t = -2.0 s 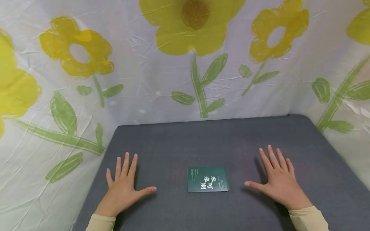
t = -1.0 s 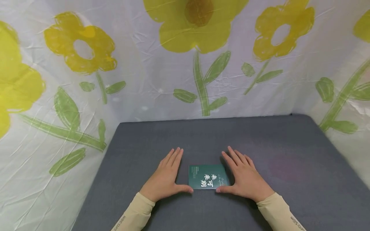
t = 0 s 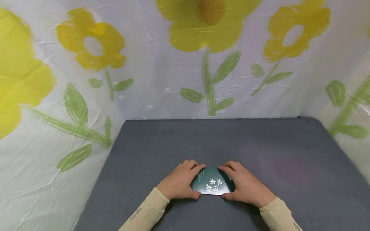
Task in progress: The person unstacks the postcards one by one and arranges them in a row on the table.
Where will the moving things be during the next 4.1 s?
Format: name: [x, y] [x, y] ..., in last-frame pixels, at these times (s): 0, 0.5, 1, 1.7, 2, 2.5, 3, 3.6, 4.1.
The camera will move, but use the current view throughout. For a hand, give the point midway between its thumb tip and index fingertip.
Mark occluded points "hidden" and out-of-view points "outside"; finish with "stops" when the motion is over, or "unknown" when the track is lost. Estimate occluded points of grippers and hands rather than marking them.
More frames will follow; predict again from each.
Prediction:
green postcard with large white calligraphy: [213, 181] [211, 181] [195, 172] [158, 158] [147, 156] [140, 154] stops
left hand: [199, 178] [198, 178] [183, 169] [151, 154] [142, 153] [136, 151] [137, 151] [143, 150] [198, 178]
right hand: [216, 180] [215, 179] [201, 171] [166, 157] [157, 154] [152, 152] [152, 153] [162, 153] [208, 173]

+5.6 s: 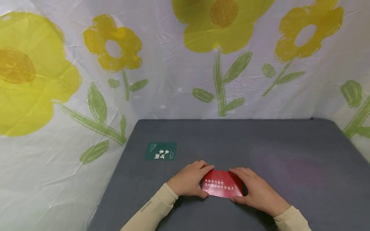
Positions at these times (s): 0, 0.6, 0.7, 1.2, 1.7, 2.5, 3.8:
red postcard: [223, 184] [213, 173] [210, 170] [195, 158] [192, 153] stops
left hand: [208, 180] [199, 170] [196, 167] [184, 156] [180, 151] [180, 150] [215, 180]
right hand: [226, 184] [218, 174] [215, 171] [201, 159] [197, 153] [196, 152] [228, 180]

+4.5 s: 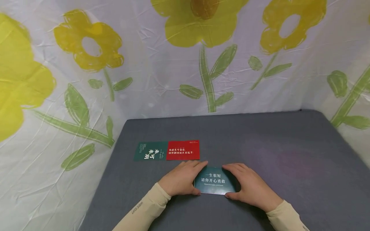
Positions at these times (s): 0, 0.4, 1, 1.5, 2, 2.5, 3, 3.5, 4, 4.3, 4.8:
teal postcard with horizontal text: [213, 180] [213, 180] [214, 181] [214, 181] [216, 178] [218, 162] [219, 151] stops
left hand: [201, 177] [201, 177] [202, 178] [202, 179] [203, 176] [205, 161] [207, 149] [205, 148] [204, 148] [200, 148] [199, 167]
right hand: [220, 180] [221, 180] [222, 181] [222, 181] [223, 178] [225, 162] [225, 150] [223, 149] [222, 148] [223, 148] [221, 172]

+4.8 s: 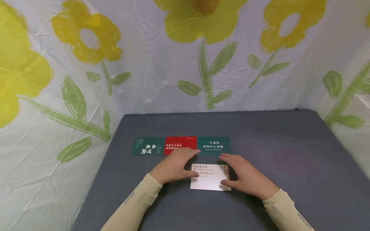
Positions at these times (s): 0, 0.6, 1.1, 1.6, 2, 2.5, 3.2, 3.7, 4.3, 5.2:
pale pink postcard: [210, 177] [210, 177] [210, 177] [212, 176] [211, 177] [211, 177] [212, 178] [231, 168] [259, 147] [261, 145]
left hand: [195, 164] [195, 174] [196, 176] [197, 177] [197, 176] [197, 176] [197, 175] [211, 166] [231, 147] [234, 141]
right hand: [217, 169] [215, 177] [216, 177] [216, 178] [216, 178] [215, 177] [216, 177] [230, 168] [250, 148] [253, 146]

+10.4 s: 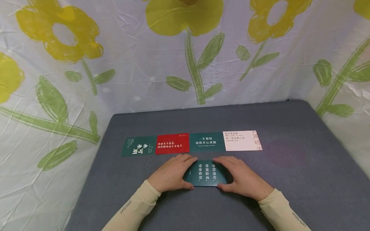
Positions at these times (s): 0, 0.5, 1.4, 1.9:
teal postcard with three columns of text: [206, 173] [208, 172] [245, 153] [265, 142]
left hand: [193, 173] [196, 172] [233, 154] [253, 142]
right hand: [212, 172] [213, 172] [250, 152] [269, 141]

